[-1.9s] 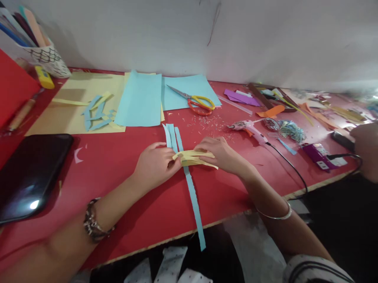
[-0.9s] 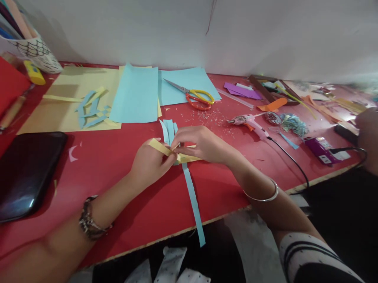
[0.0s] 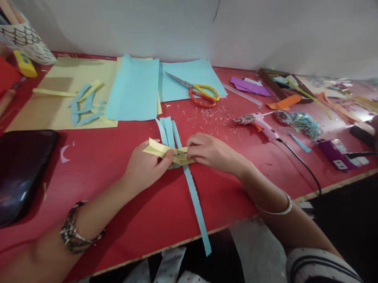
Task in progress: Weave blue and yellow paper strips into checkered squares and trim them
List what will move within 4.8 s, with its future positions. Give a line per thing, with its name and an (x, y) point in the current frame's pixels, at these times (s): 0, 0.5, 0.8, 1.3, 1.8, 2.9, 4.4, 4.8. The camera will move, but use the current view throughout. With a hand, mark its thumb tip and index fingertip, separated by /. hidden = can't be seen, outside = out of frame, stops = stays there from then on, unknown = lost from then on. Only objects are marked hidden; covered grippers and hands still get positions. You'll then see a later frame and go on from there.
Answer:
left hand: (170, 149)/(166, 164) (170, 149)/(172, 158) (170, 148)/(173, 160) (169, 148)/(169, 163) (180, 157)/(176, 162) (172, 164)/(171, 154) (172, 169)/(172, 159) (172, 167)/(170, 160)
right hand: (191, 153)/(192, 162) (196, 178)/(187, 175) (192, 177)/(187, 186) (181, 156)/(181, 151) (188, 172)/(190, 155) (190, 171)/(189, 158) (183, 167)/(182, 158) (183, 168)/(181, 161)

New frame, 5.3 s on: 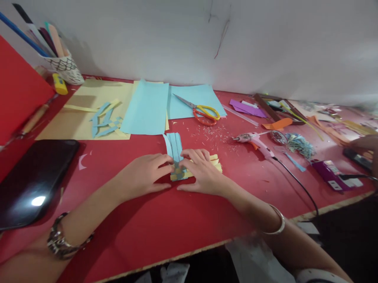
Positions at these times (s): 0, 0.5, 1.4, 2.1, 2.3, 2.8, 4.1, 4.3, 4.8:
left hand: (169, 182)/(169, 175) (164, 186)/(171, 178) (172, 176)/(170, 177) (172, 179)/(170, 178) (174, 180)/(170, 175) (172, 173)/(170, 177) (173, 169)/(169, 173) (173, 168)/(168, 174) (166, 167)/(164, 175)
right hand: (176, 188)/(179, 171) (173, 181)/(175, 172) (178, 177)/(177, 173) (179, 175)/(177, 170) (179, 174)/(179, 171) (182, 177)/(178, 171) (184, 173)/(179, 169) (181, 172)/(178, 168) (182, 168)/(185, 174)

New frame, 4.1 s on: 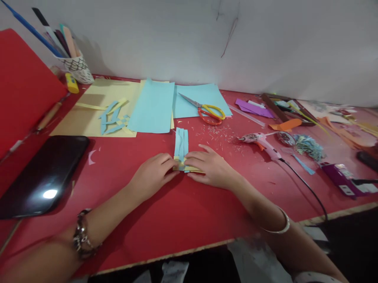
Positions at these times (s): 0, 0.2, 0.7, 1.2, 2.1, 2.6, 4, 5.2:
left hand: (178, 167)/(174, 171) (178, 166)/(172, 172) (171, 164)/(169, 172) (169, 163)/(167, 171) (175, 175)/(174, 177) (174, 177)/(182, 177) (178, 174)/(177, 171) (175, 172)/(174, 175)
right hand: (188, 171)/(184, 167) (186, 171)/(182, 166) (187, 167)/(190, 173) (187, 167)/(190, 174) (181, 178)/(181, 169) (187, 177)/(185, 172) (187, 176)/(184, 167) (178, 176)/(180, 164)

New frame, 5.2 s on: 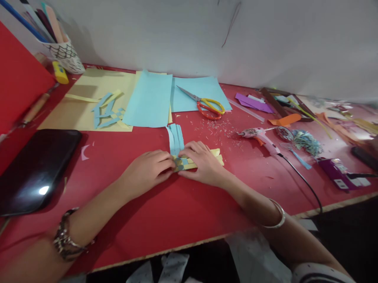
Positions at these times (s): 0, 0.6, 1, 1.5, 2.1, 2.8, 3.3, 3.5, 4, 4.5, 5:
right hand: (177, 171)/(178, 159) (178, 172)/(177, 160) (179, 170)/(178, 161) (178, 167)/(180, 166) (179, 170)/(179, 168) (185, 161)/(183, 168) (184, 161)/(184, 166) (184, 161)/(184, 168) (183, 172)/(184, 168) (186, 168)/(184, 169) (189, 167)/(187, 166)

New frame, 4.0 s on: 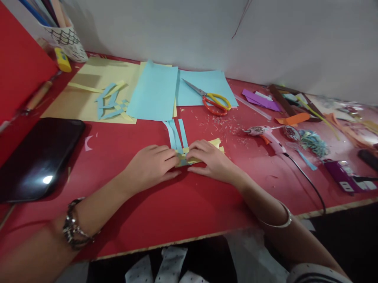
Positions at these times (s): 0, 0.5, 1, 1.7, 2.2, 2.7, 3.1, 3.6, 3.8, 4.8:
left hand: (179, 168)/(173, 165) (178, 165)/(180, 166) (179, 165)/(179, 167) (180, 164)/(179, 167) (179, 164)/(179, 167) (179, 165)/(179, 167) (179, 164)/(179, 168) (176, 164)/(181, 160) (177, 164)/(178, 147) (174, 160)/(176, 144)
right hand: (187, 167)/(188, 163) (190, 163)/(187, 164) (193, 163)/(191, 161) (193, 162)/(191, 158) (193, 162)/(193, 161) (192, 162)/(192, 161) (192, 159)/(190, 157) (191, 156)/(187, 153) (191, 154)/(186, 151) (192, 150)/(188, 150)

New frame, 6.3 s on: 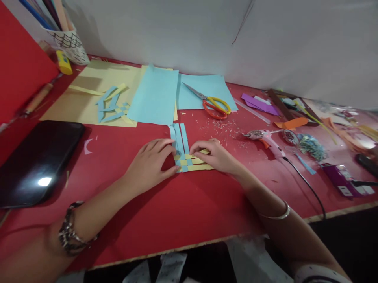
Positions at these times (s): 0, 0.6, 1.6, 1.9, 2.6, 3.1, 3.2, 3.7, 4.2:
left hand: (176, 166)/(174, 158) (176, 163)/(174, 159) (176, 162)/(175, 157) (176, 163)/(174, 158) (175, 162)/(174, 157) (176, 159)/(174, 157) (176, 160)/(174, 157) (176, 159)/(175, 157) (181, 167)/(181, 159)
right hand: (194, 152)/(190, 157) (195, 153)/(190, 158) (197, 152)/(192, 156) (209, 164)/(207, 163) (195, 169)/(193, 163) (197, 162)/(192, 165) (198, 162)/(193, 166) (198, 162)/(193, 166) (198, 164)/(192, 163)

